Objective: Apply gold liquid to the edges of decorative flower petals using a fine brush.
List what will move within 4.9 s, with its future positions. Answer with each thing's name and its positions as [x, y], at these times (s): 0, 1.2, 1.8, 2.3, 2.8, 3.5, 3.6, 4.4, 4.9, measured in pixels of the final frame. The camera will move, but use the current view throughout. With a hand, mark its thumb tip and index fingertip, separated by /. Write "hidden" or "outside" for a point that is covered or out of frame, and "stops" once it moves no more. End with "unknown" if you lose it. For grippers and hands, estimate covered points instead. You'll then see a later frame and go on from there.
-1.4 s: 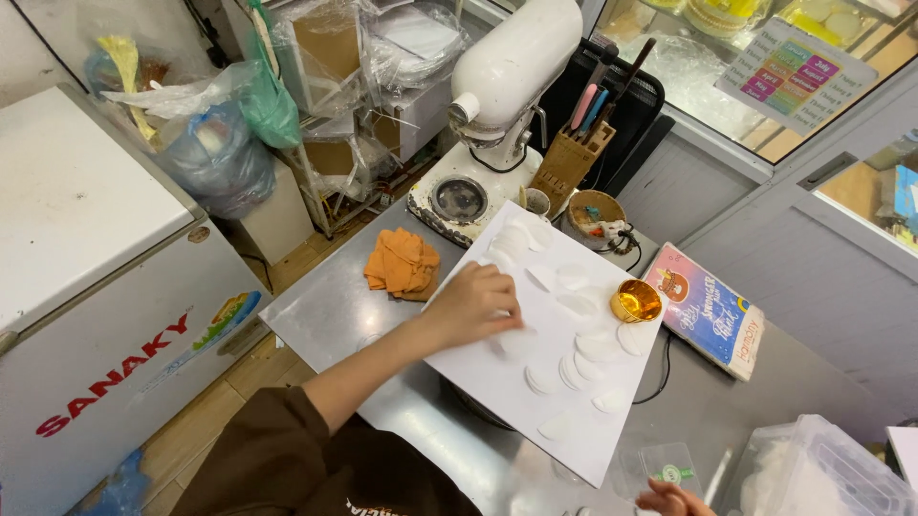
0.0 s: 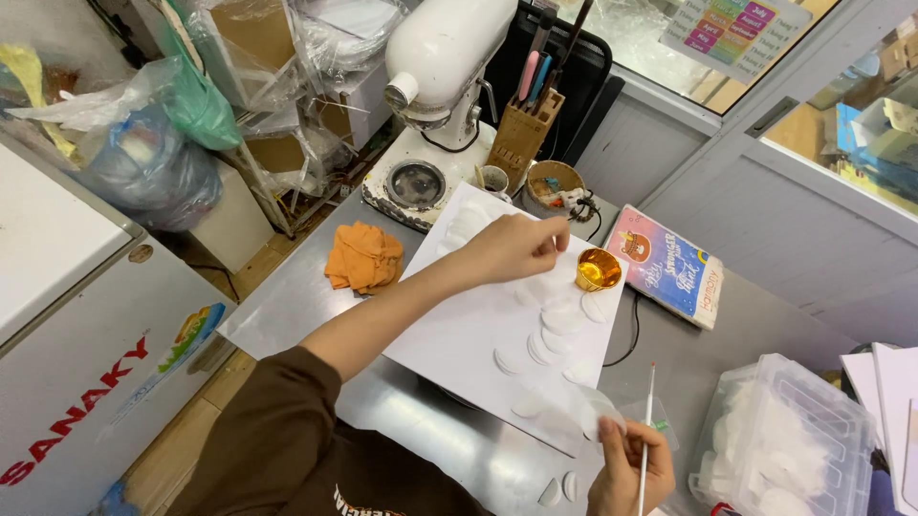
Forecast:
fine white-handled brush: [645, 437] [609, 422] [588, 401] [596, 424] [589, 433] [623, 272] [611, 273] [606, 427] [622, 431]
white folded petal: [591, 413] [563, 410] [568, 407] [550, 419] [551, 428] [512, 397] [508, 397] [520, 386] [510, 372]
left hand: [553, 264]/[557, 253] [540, 395]/[555, 389] [540, 438]/[545, 434] [532, 442]/[533, 404] [524, 457]/[534, 417] [493, 421]/[505, 388] [485, 410]/[506, 375] [495, 376]/[529, 366] [491, 378]/[510, 351]
right hand: [604, 423]/[620, 424] [566, 406]/[588, 402] [588, 427]/[585, 393] [565, 425]/[576, 403] [559, 436]/[561, 417] [630, 268]/[631, 270] [619, 263]/[625, 267] [591, 425]/[573, 394] [597, 398]/[595, 392]

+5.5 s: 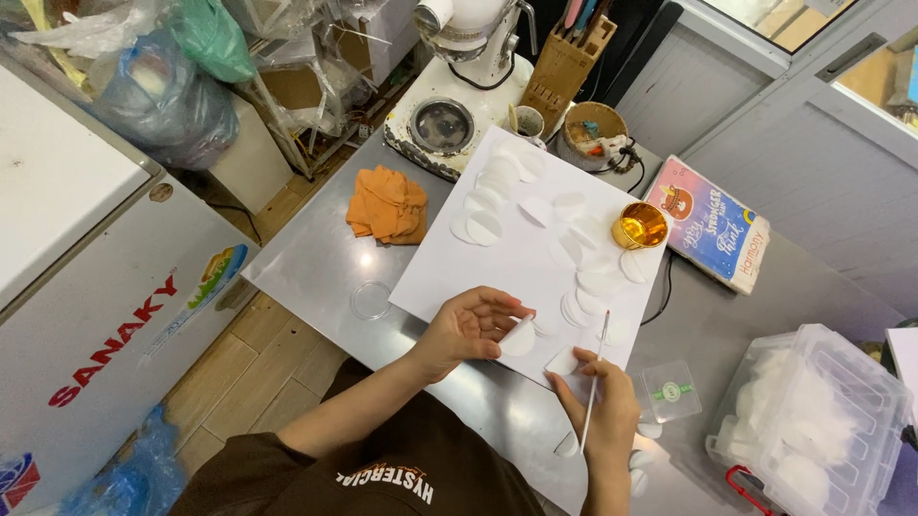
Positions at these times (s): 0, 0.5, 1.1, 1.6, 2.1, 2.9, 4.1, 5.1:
fine white-handled brush: [595, 381] [619, 386] [613, 385] [603, 394] [583, 414] [688, 365] [622, 420] [596, 389]
white folded petal: [518, 338] [548, 368] [552, 366] [553, 365] [559, 387] [517, 332] [533, 360] [570, 359]
white folded petal: [562, 363] [552, 369] [552, 368] [553, 365] [559, 388] [516, 333] [531, 360] [569, 360]
left hand: [501, 354]/[514, 306] [525, 388]/[538, 357] [529, 391]/[543, 363] [548, 374]/[548, 357] [551, 376]/[557, 379] [513, 320]/[525, 316] [527, 346]/[541, 338] [549, 359]/[552, 353]
right hand: [550, 377]/[586, 372] [544, 393]/[608, 381] [541, 392]/[605, 375] [527, 389]/[591, 388] [536, 383]/[569, 403] [654, 320]/[645, 303] [600, 404]/[596, 379] [566, 380]/[577, 365]

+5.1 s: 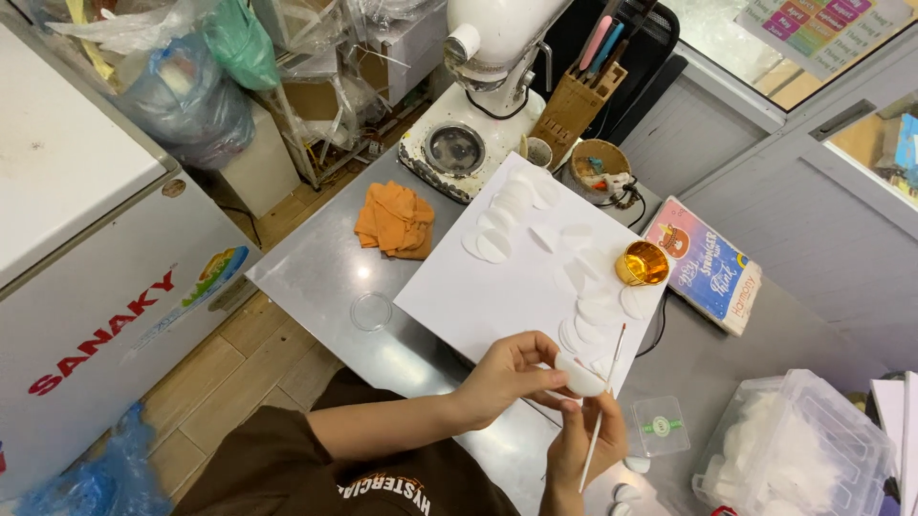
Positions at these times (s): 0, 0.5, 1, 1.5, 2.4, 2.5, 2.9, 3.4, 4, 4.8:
fine white-handled brush: [602, 407] [658, 439] [663, 424] [656, 403] [652, 406] [650, 409] [648, 413] [637, 408] [626, 410] [628, 407]
white folded petal: [579, 376] [636, 402] [631, 378] [610, 361] [613, 362] [614, 362] [604, 371] [588, 378] [589, 394] [598, 397]
white folded petal: [579, 376] [636, 402] [631, 378] [610, 361] [613, 362] [614, 362] [604, 371] [588, 378] [589, 394] [598, 397]
white folded petal: [574, 275] [583, 274] [592, 273] [608, 358] [616, 363] [618, 363] [607, 372] [592, 379] [592, 394] [602, 398]
left hand: [561, 373]/[563, 368] [582, 277]/[584, 273] [579, 284]/[576, 273] [605, 350]/[585, 351] [610, 370]/[595, 363] [611, 371]/[596, 364] [608, 361]/[614, 352] [601, 377]/[613, 366] [594, 385]/[609, 371] [578, 435]/[631, 383]
right hand: [573, 397]/[584, 382] [649, 413]/[650, 412] [647, 393]/[649, 391] [620, 372]/[629, 370] [617, 372]/[628, 373] [617, 374]/[629, 374] [616, 382]/[629, 382] [588, 383]/[609, 378] [601, 388]/[602, 387] [602, 410]/[605, 408]

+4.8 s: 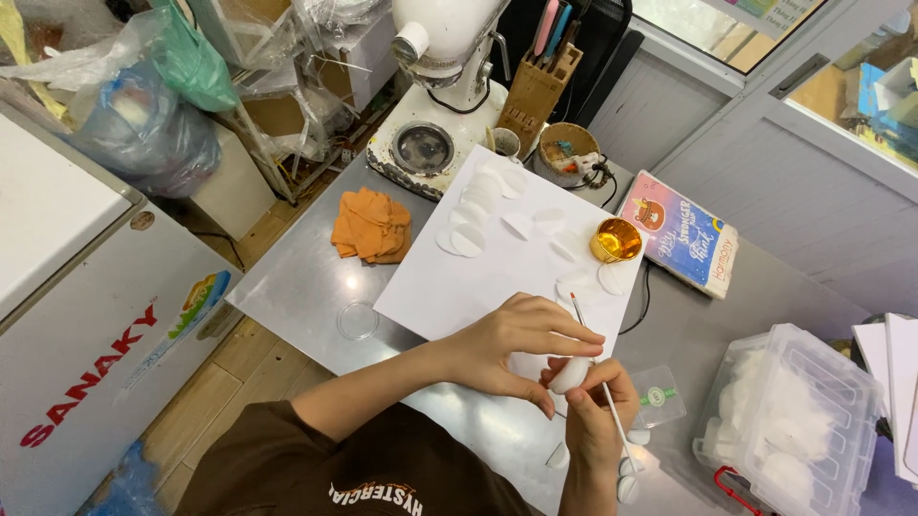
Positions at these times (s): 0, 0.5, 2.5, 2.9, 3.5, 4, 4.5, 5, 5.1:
fine white-handled brush: [602, 381] [602, 383] hidden [738, 451] [611, 406] [622, 405] [630, 397] [619, 389] [616, 389]
white folded petal: hidden hidden [466, 244] [469, 241] [541, 366] [576, 377] [587, 353] [582, 352] [580, 352]
white folded petal: [516, 225] [516, 225] [516, 225] [516, 225] [516, 225] [521, 233] [519, 246] [515, 270] [515, 270]
left hand: [549, 415]/[594, 358] [554, 414]/[589, 357] [462, 256]/[471, 234] [463, 253]/[467, 233] [521, 354]/[512, 337] [515, 229]/[518, 227] [526, 271]/[528, 270] [561, 343]/[557, 340] [561, 367]/[559, 349]

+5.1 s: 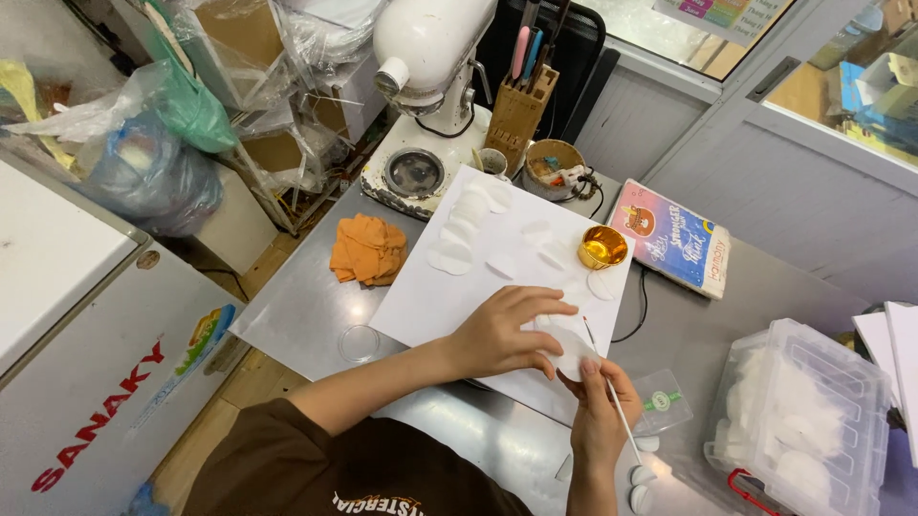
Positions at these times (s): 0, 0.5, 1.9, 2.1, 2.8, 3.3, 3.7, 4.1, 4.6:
fine white-handled brush: [612, 390] [613, 388] [587, 375] [587, 375] [623, 386] [615, 387] [606, 394] stops
white folded petal: [572, 354] [568, 356] [561, 380] [565, 381] [561, 404] [561, 384] [562, 386] [554, 381] [563, 374]
left hand: [552, 367]/[549, 350] [548, 356]/[553, 326] [550, 367]/[558, 363] [551, 362]/[561, 356] [539, 429]/[561, 391] [535, 407]/[543, 377] [536, 408]/[548, 378] [531, 410]/[544, 380] [541, 402]/[555, 372]
right hand: [592, 364]/[585, 358] [591, 368]/[590, 359] [571, 373]/[572, 373] [601, 381]/[571, 377] [582, 385]/[600, 381] [586, 394]/[588, 378] [567, 398]/[573, 381] [555, 403]/[574, 377] [553, 389]/[572, 375]

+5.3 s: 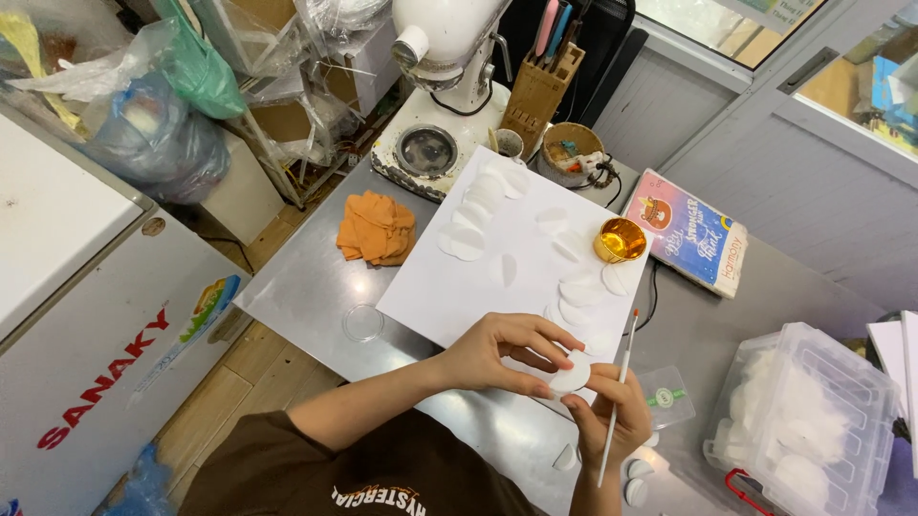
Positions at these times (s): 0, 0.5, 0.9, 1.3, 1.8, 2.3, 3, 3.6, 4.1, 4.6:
fine white-handled brush: [617, 397] [647, 243] [675, 406] [639, 417] [612, 400] [539, 348] [566, 418] [564, 425] [584, 413] [594, 401]
white folded petal: [569, 374] [524, 328] [539, 341] [551, 365] [514, 342] [478, 328] [516, 371] [516, 390] [523, 390] [532, 353]
white folded petal: hidden hidden hidden hidden hidden [520, 334] [518, 368] [516, 390] [523, 390] [532, 353]
left hand: [544, 394]/[563, 367] [505, 326]/[523, 309] [514, 333]/[535, 323] [526, 358]/[549, 348] [496, 344]/[513, 327] [457, 326]/[477, 309] [495, 386]/[509, 356] [514, 400]/[514, 380] [525, 400]/[522, 383] [517, 356]/[525, 335]
right hand: [565, 394]/[585, 375] [654, 234]/[649, 238] [683, 391]/[632, 363] [625, 416]/[583, 379] [572, 366]/[573, 354] [525, 342]/[525, 332] [539, 386]/[559, 408] [526, 390]/[553, 409] [534, 387]/[571, 397] [584, 348]/[591, 332]

